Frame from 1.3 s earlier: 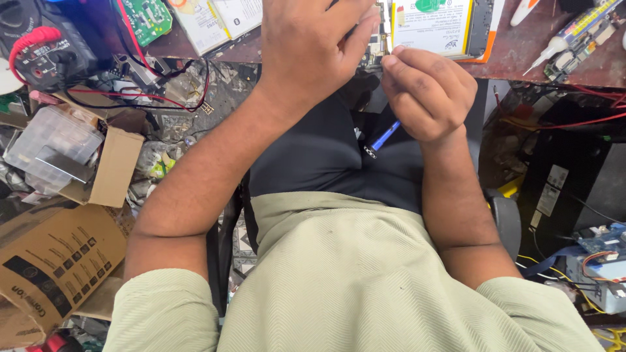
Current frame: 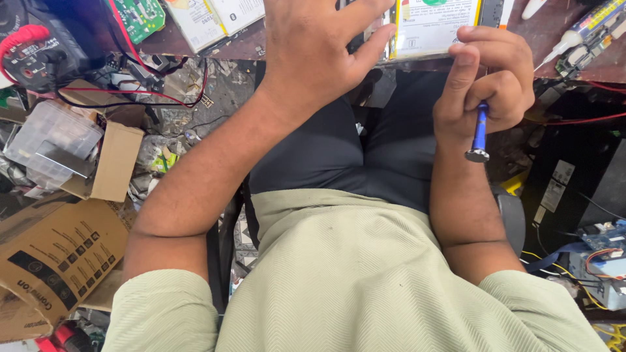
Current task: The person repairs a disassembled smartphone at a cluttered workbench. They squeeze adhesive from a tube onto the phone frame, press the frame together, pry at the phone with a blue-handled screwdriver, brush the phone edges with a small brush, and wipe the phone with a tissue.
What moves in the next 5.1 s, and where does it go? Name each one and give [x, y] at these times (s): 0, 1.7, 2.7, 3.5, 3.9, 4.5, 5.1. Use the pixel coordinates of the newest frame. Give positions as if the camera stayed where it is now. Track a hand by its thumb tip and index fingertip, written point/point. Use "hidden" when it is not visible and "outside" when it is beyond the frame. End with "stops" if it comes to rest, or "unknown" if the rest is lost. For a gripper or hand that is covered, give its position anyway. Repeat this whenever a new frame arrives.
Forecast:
blue-handled screwdriver: [480, 125] hidden outside [484, 16] [495, 13] outside outside
opened smartphone with exposed battery: [435, 24] [406, 28] stops
left hand: [381, 33]/[383, 3] outside outside [367, 3]/outside [368, 14]/outside [382, 28]/[386, 11] [385, 24]/[384, 8]
right hand: [470, 46]/[477, 94] outside outside [463, 3]/outside [461, 5]/outside [477, 1]/outside outside

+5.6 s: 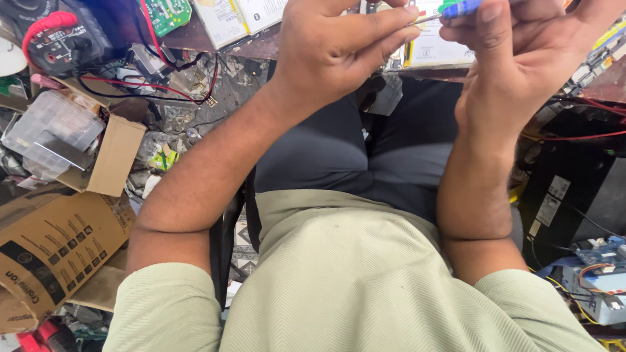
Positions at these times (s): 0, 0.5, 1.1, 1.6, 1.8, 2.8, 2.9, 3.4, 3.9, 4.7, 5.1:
blue-handled screwdriver: [469, 6] [471, 6] hidden hidden hidden hidden hidden hidden hidden [503, 36] [507, 34]
opened smartphone with exposed battery: [436, 39] [436, 39] [436, 34] [434, 34] [433, 34] [429, 35] [431, 34] [432, 34] [423, 37] [432, 38] [432, 38]
left hand: [411, 34]/[414, 11] [409, 31]/[405, 12] [383, 52]/[392, 34] [379, 48]/[390, 32] [380, 50]/[392, 31] [383, 47]/[388, 36] [383, 44]/[388, 35] [383, 42]/[385, 38] [383, 45]/[384, 39] [404, 47]/[396, 39] [406, 52]/[401, 40]
right hand: outside outside [475, 24]/outside [463, 13]/outside [462, 11]/outside unknown

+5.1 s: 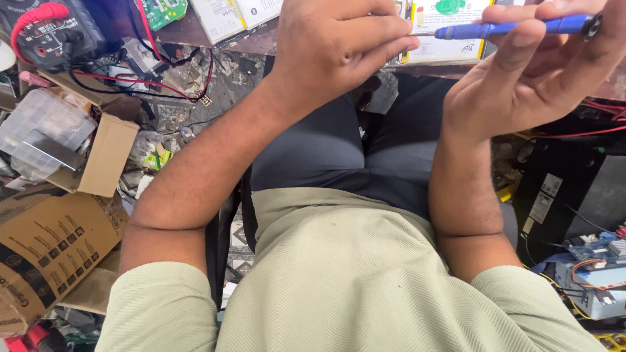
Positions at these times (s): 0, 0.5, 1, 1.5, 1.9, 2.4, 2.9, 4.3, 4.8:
blue-handled screwdriver: [507, 29] [515, 33] [482, 28] [465, 26] [481, 26] [486, 24] [447, 48] [448, 24] [441, 26]
opened smartphone with exposed battery: [438, 29] [438, 29] [438, 29] [438, 29] [438, 29] [438, 29] [438, 29] [428, 38] [428, 39]
left hand: [407, 45]/[403, 34] [421, 45]/[413, 30] [396, 74]/[395, 5] [400, 97]/[396, 25] [401, 86]/[396, 25] [396, 46]/[399, 36] [394, 46]/[391, 41] [398, 57]/[400, 21] [396, 56]/[399, 20]
right hand: [524, 33]/[615, 4] [528, 43]/[618, 15] [490, 35]/[567, 1] [467, 33]/outside [486, 30]/outside [501, 26]/[582, 0] [456, 46]/[510, 16] [449, 27]/[485, 3] [439, 31]/[481, 4]

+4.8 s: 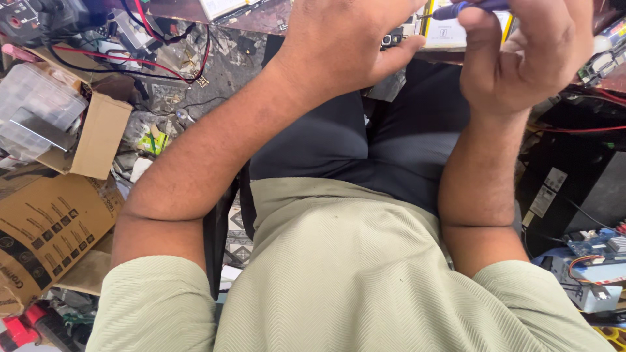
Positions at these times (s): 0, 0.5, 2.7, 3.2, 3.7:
left hand: [411, 41]/[417, 0] [411, 41]/outside [409, 52]/[409, 12] [403, 47]/[403, 8] outside

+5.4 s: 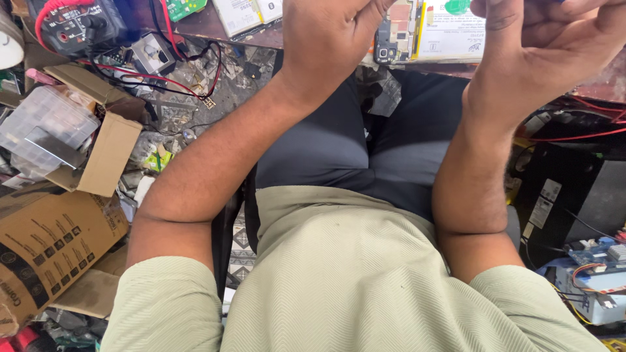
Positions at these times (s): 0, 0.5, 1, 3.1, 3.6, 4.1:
blue-handled screwdriver: hidden [514, 15] [474, 51] [430, 54] outside hidden
left hand: outside/[377, 9] [422, 26]/[421, 9] [413, 39]/[400, 19] unknown
right hand: outside [481, 26]/outside [457, 51]/[534, 16] [433, 49]/[450, 46] outside outside

